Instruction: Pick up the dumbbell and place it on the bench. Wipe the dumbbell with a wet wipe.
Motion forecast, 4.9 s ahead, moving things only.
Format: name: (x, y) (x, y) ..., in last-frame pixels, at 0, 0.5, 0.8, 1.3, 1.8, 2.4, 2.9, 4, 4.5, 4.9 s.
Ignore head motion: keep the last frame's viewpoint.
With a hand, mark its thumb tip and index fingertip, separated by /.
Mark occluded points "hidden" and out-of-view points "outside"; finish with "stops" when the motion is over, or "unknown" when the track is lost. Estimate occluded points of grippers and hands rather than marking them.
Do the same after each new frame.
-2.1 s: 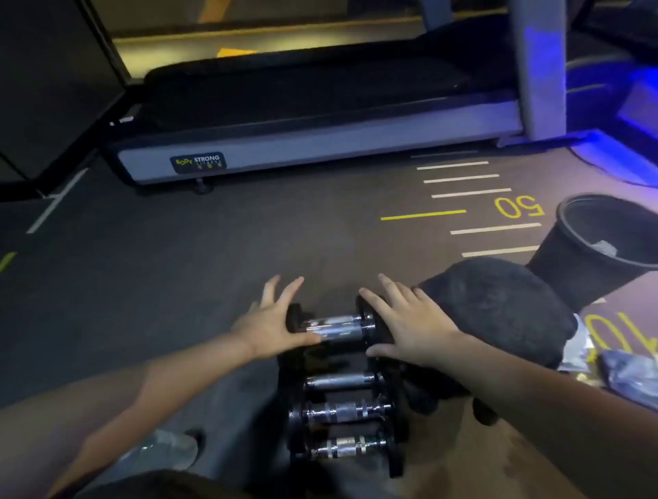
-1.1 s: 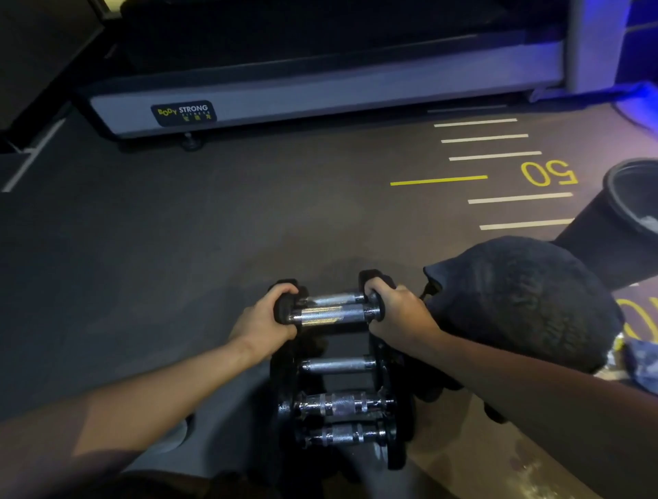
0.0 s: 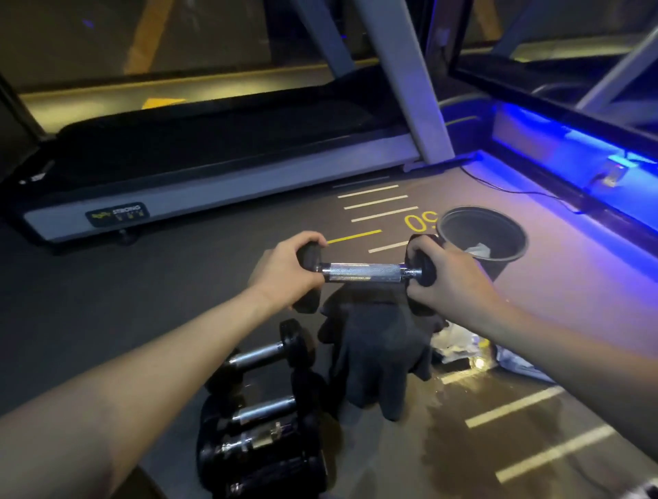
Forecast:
black dumbbell with straight chrome handle: (364, 273) (389, 278) (389, 277) (394, 280) (399, 279) (400, 276) (397, 277) (387, 276) (377, 279) (376, 279)
white wet wipe: hidden hidden hidden hidden hidden (452, 324) (475, 296) (356, 263) (349, 274) (352, 280)
left hand: (321, 279)/(330, 244) (346, 284)/(355, 251) (347, 286)/(353, 248) (382, 290)/(352, 240) (390, 289)/(361, 229) (387, 292)/(364, 229) (390, 289)/(364, 227) (366, 313)/(345, 219) (362, 317)/(347, 220) (349, 318)/(345, 227)
right hand: (409, 288)/(413, 262) (428, 294)/(431, 271) (425, 296)/(428, 265) (452, 284)/(452, 240) (470, 316)/(475, 295) (446, 334)/(447, 324) (464, 307)/(464, 292) (368, 273)/(362, 245) (358, 269)/(354, 265) (348, 283)/(350, 270)

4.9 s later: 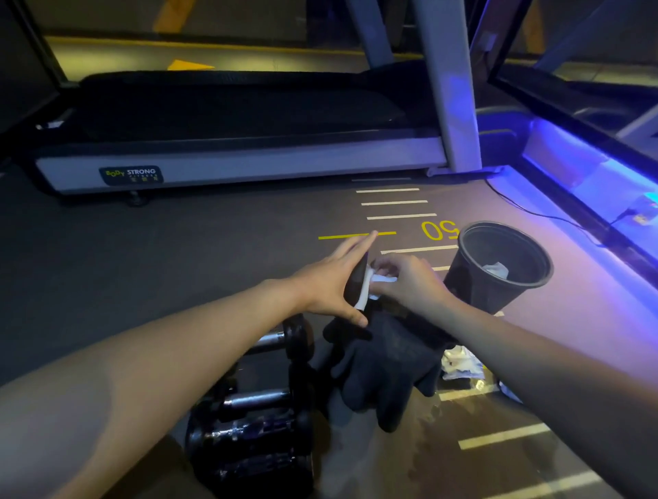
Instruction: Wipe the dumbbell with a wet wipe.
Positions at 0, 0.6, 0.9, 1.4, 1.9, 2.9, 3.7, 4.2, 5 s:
left hand: (365, 324)/(375, 228) (365, 309)/(368, 239) (367, 303)/(371, 238) (364, 304)/(373, 242) (363, 305)/(373, 243) (368, 307)/(373, 243) (354, 312)/(370, 244) (353, 318)/(372, 245) (355, 318)/(373, 247)
right hand: (367, 286)/(371, 273) (364, 294)/(369, 277) (361, 290)/(374, 278) (358, 294)/(368, 264) (366, 284)/(368, 270) (362, 287)/(372, 273) (363, 293)/(371, 284) (375, 300)/(378, 285) (366, 297)/(375, 282)

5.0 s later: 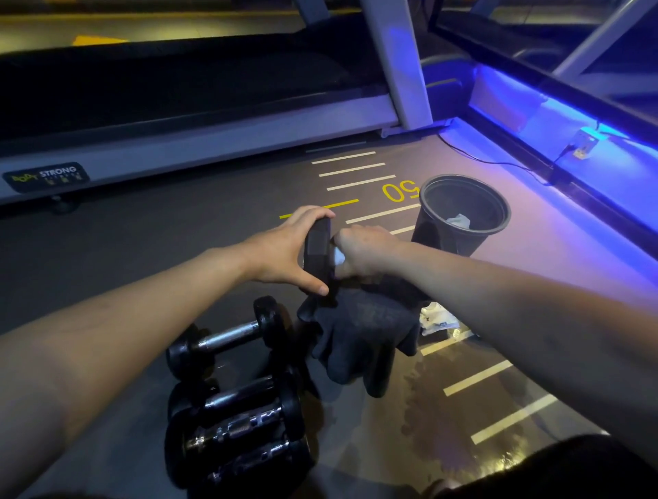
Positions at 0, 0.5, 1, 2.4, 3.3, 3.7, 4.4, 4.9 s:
white wet wipe: (339, 256) (359, 260) (368, 263) (384, 272) (416, 273) (411, 279) (415, 274) (416, 271)
left hand: (327, 295)/(335, 216) (328, 292)/(338, 215) (330, 290)/(336, 213) (331, 289)/(336, 211) (333, 287)/(338, 214) (334, 288)/(338, 214) (339, 290)/(333, 204) (335, 286)/(314, 219)
right hand: (335, 270)/(343, 254) (369, 274)/(370, 260) (378, 271)/(383, 252) (364, 269)/(373, 239) (412, 274)/(426, 251) (402, 283)/(416, 235) (406, 279)/(418, 251) (410, 280)/(420, 264)

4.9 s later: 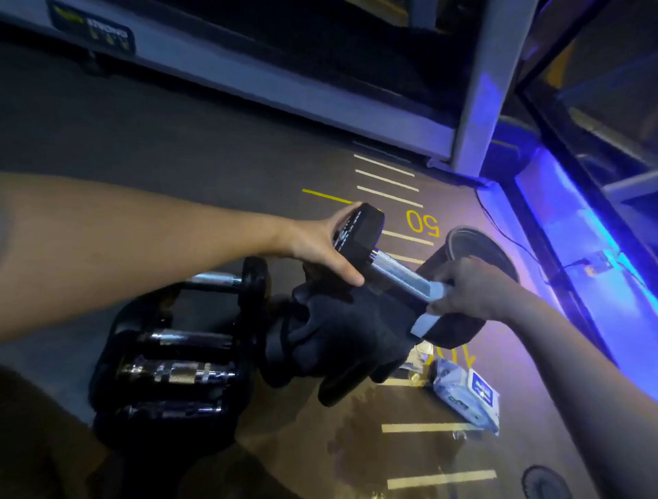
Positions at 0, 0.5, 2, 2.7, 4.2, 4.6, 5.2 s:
black dumbbell with straight chrome handle: (401, 276) (399, 276) (387, 273) (389, 281) (424, 283) (429, 284) (454, 311)
white wet wipe: (431, 307) (425, 309) (425, 299) (425, 309) (479, 289) (466, 287) (463, 300)
left hand: (349, 283)/(356, 208) (357, 283)/(378, 198) (357, 284)/(376, 203) (351, 287)/(377, 205) (363, 294)/(380, 210) (371, 278)/(394, 213) (361, 275)/(387, 242)
right hand: (421, 312)/(438, 301) (414, 311)/(434, 276) (409, 311)/(434, 274) (425, 324)/(435, 307) (460, 299)/(462, 283) (443, 304)/(458, 277) (451, 317)/(465, 300)

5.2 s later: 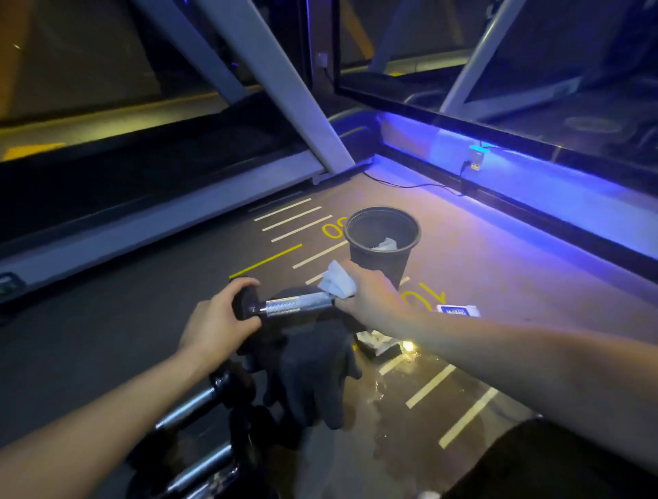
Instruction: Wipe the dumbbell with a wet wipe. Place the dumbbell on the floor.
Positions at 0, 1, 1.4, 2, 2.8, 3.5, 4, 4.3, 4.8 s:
black dumbbell with straight chrome handle: (298, 305) (456, 335) (442, 368) (453, 362) (453, 357) (448, 365) stops
white wet wipe: (337, 281) (504, 330) (480, 360) (483, 351) (475, 347) (353, 273) (188, 294) (169, 340) (205, 430)
left hand: (256, 321)/(258, 286) (427, 332)/(430, 304) (416, 363)/(418, 339) (428, 349)/(428, 333) (435, 346)/(431, 319) (320, 286)/(322, 244) (102, 337)/(98, 284) (101, 386)/(98, 337) (144, 490)/(152, 422)
right hand: (337, 299)/(340, 280) (497, 341)/(501, 324) (477, 372)/(476, 355) (478, 357)/(486, 351) (471, 357)/(480, 341) (336, 290)/(350, 271) (189, 317)/(189, 284) (168, 362)/(166, 328) (209, 451)/(208, 419)

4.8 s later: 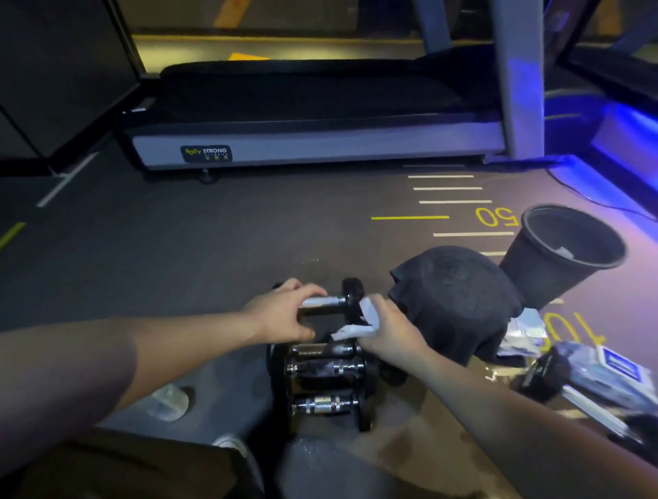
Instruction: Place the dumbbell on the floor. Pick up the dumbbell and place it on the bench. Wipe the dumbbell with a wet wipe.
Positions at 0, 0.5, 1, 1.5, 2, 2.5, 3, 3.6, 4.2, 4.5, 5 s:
small black dumbbell with banded chrome handle: (325, 368) (319, 369) (322, 369) (335, 298) (451, 262) (475, 257) (474, 257) (478, 256) (470, 257) (469, 254) (475, 255)
white wet wipe: (361, 322) (361, 359) (355, 368) (374, 300) (504, 273) (522, 268) (525, 266) (541, 265) (534, 258) (492, 252) (454, 247)
left hand: (313, 336)/(327, 294) (292, 387)/(302, 336) (290, 381)/(297, 359) (299, 303)/(310, 280) (416, 260)/(429, 234) (445, 249)/(457, 223) (446, 255)/(456, 221) (447, 254)/(457, 222) (447, 255)/(455, 222) (447, 256)/(456, 222) (447, 265)/(454, 209)
right hand: (360, 338)/(365, 315) (365, 375)/(363, 343) (339, 379)/(354, 355) (373, 314)/(374, 284) (503, 293)/(506, 253) (523, 284)/(524, 248) (515, 281)/(532, 233) (523, 287)/(544, 241) (533, 267)/(538, 251) (489, 262)/(497, 243) (453, 259)/(458, 229)

